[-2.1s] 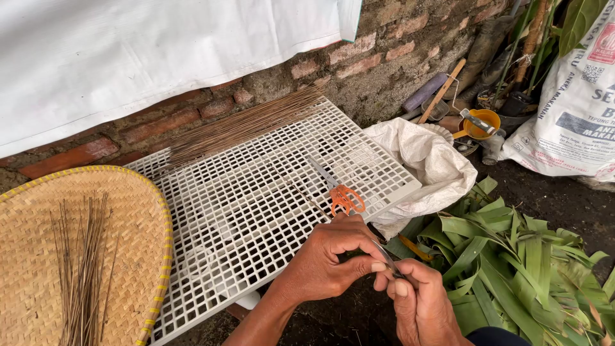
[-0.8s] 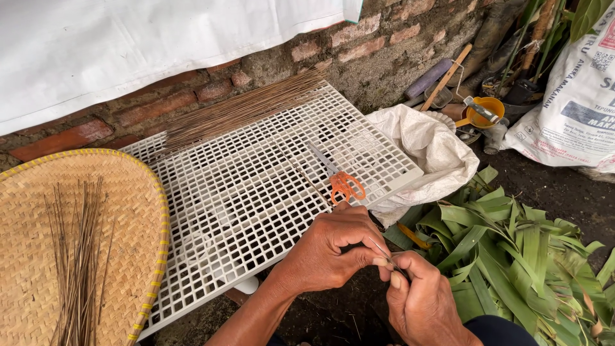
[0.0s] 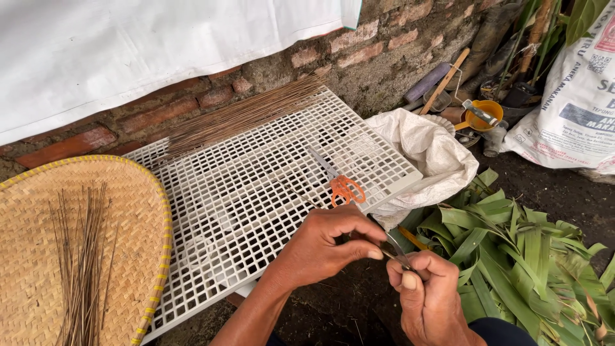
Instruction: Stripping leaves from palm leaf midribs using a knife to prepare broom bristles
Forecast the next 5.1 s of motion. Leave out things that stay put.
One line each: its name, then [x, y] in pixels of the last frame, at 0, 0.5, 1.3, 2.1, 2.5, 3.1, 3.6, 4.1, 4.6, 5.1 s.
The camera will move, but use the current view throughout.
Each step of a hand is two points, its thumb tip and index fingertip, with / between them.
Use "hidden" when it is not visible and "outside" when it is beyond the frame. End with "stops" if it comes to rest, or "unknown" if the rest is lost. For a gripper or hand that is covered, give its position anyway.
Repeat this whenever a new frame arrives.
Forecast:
small knife with black handle: [402, 257] [404, 254] [407, 254] [391, 253] [392, 255] [387, 254] [389, 245] [403, 245] [390, 251] [391, 253]
thin brown palm midrib: [356, 236] [365, 244] [381, 245] [386, 256] [394, 256] [413, 263] [434, 269] [454, 261] [482, 262] [466, 284]
left hand: [382, 254]/[384, 240] [388, 247]/[385, 251] [381, 245]/[380, 243] [370, 244]/[370, 245] [378, 255]/[380, 243] [382, 250]/[376, 251] [376, 241]/[373, 240] [370, 235]/[368, 231] [380, 241]/[377, 240] [371, 240]/[369, 241]
right hand: [409, 280]/[412, 273] [411, 283]/[418, 250] [412, 281]/[419, 250] [397, 280]/[401, 250] [395, 276]/[397, 249] [388, 276]/[388, 244] [395, 273]/[397, 244] [408, 269]/[407, 246] [396, 270]/[395, 239] [394, 274]/[392, 247]

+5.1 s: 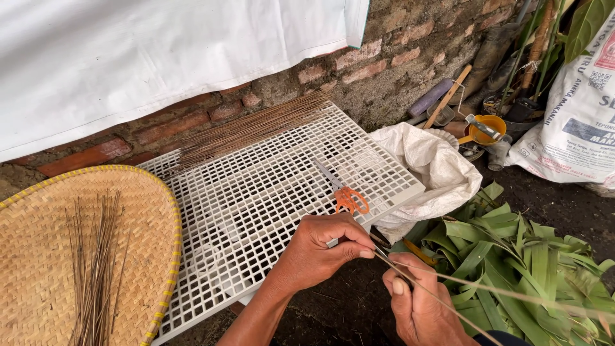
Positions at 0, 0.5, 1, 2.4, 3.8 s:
small knife with black handle: [395, 263] [390, 250] [390, 253] [382, 243] [454, 242]
thin brown palm midrib: [461, 286] [381, 241] [374, 240] [68, 186] [52, 330]
left hand: [375, 249]/[373, 250] [368, 244]/[372, 249] [384, 255]/[396, 269] [52, 227]/[54, 256] [336, 279]/[351, 273]
right hand: [398, 285]/[396, 257] [399, 265]/[408, 235] [398, 261]/[407, 235] [364, 253]/[356, 252] [425, 238]/[406, 233]

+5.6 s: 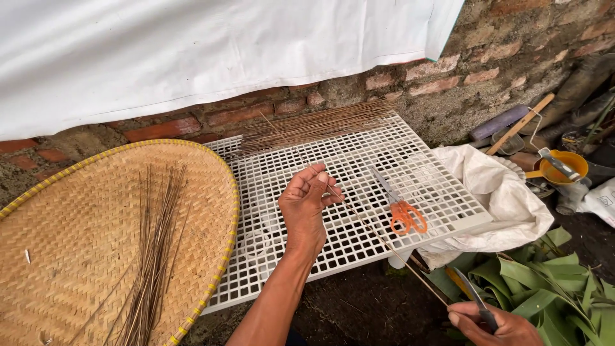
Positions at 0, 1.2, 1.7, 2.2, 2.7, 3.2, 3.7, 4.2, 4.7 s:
small knife with black handle: hidden [490, 306] [497, 307] [543, 301] [462, 269] [462, 270] [457, 275] [448, 266] [448, 254]
thin brown palm midrib: [354, 210] [363, 217] [367, 211] [384, 217] [410, 238] [442, 261] [441, 266] [426, 258] [443, 258]
left hand: [326, 175]/[324, 166] [323, 174]/[324, 166] [347, 186]/[349, 180] [372, 204]/[377, 204] [403, 229]/[407, 230] [431, 265]/[417, 254] [431, 253]/[434, 252] [425, 247]/[415, 253] [418, 242]/[421, 248]

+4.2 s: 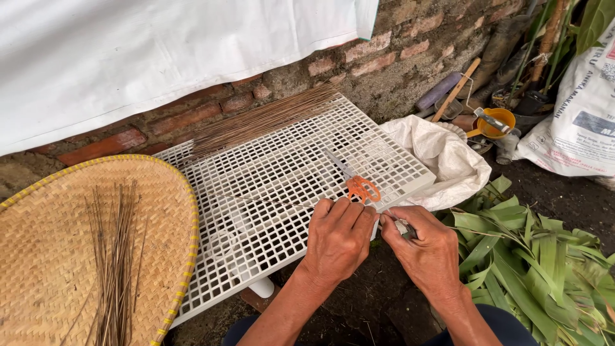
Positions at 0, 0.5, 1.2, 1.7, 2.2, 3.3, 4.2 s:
small knife with black handle: [399, 224] [401, 215] [398, 219] [409, 220] hidden [414, 195] [402, 225]
thin brown palm midrib: [378, 221] [396, 219] [377, 214] [388, 217] hidden [370, 222] [383, 223]
left hand: [373, 210]/[367, 218] [371, 209]/[375, 213] [357, 216]/[371, 214] [372, 233]/[372, 223] [368, 241]/[377, 229] [361, 219]/[371, 216] [383, 220]/[386, 228]
right hand: [387, 220]/[387, 214] [394, 214]/[389, 203] [385, 219]/[382, 214] [403, 209]/[405, 205] [360, 170]/[352, 169] [397, 207]/[384, 206] [413, 246]/[406, 229]

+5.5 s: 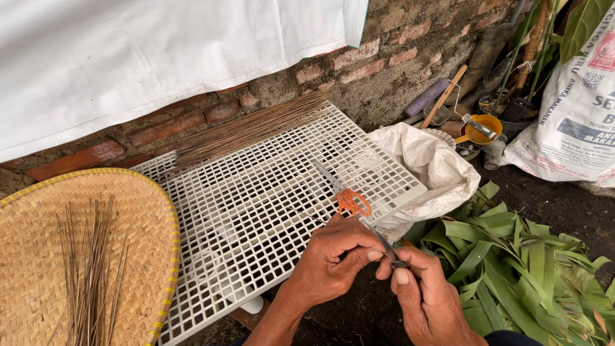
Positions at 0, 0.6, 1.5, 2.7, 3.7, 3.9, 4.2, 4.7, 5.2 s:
small knife with black handle: [390, 252] [385, 268] [385, 261] [383, 263] [401, 243] [387, 247] [389, 246] [382, 253] [385, 251]
thin brown palm midrib: [370, 247] [374, 260] [364, 256] [368, 259] [380, 243] [383, 250] [390, 251] [392, 257] [395, 257]
left hand: [380, 246]/[382, 257] [375, 256]/[385, 268] [374, 252]/[374, 267] [378, 252]/[378, 271] [372, 244]/[371, 239] [373, 243]/[371, 247] [373, 247]/[372, 242] [373, 250]/[372, 254] [367, 250]/[369, 248]
right hand: [403, 278]/[399, 254] [396, 281]/[385, 266] [393, 275]/[386, 273] [393, 280]/[397, 260] [406, 268]/[409, 245] [399, 271]/[401, 246] [397, 269]/[400, 244] [388, 275]/[391, 250] [395, 275]/[396, 247]

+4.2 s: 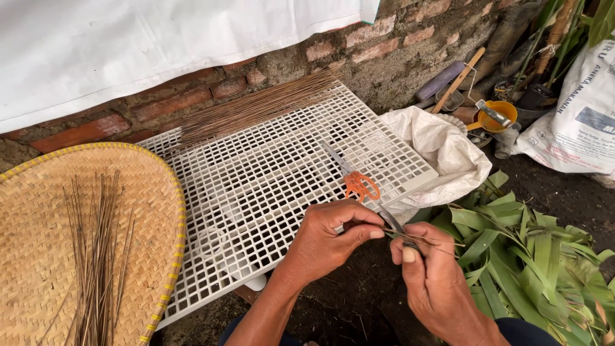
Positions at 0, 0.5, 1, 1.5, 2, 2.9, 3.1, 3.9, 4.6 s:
small knife with black handle: [400, 231] [393, 237] [395, 236] [392, 241] [393, 229] [375, 233] [375, 232] [439, 185] [398, 222]
thin brown palm midrib: [403, 235] [404, 242] [408, 242] [406, 246] [389, 227] [381, 258] [377, 251] [387, 268] hidden
left hand: [385, 231]/[384, 227] [386, 234]/[384, 238] [378, 234]/[381, 232] [373, 232]/[377, 237] [380, 227]/[369, 206] [385, 241]/[389, 260] [379, 238]/[390, 257] [393, 268]/[388, 285] [216, 241]/[232, 240]
right hand: [408, 255]/[412, 229] [398, 260]/[402, 235] [405, 260]/[407, 232] [401, 263]/[400, 232] [403, 247]/[401, 228] [391, 246]/[387, 229] [390, 243]/[385, 229] [431, 199]/[442, 178] [383, 229]/[375, 229]

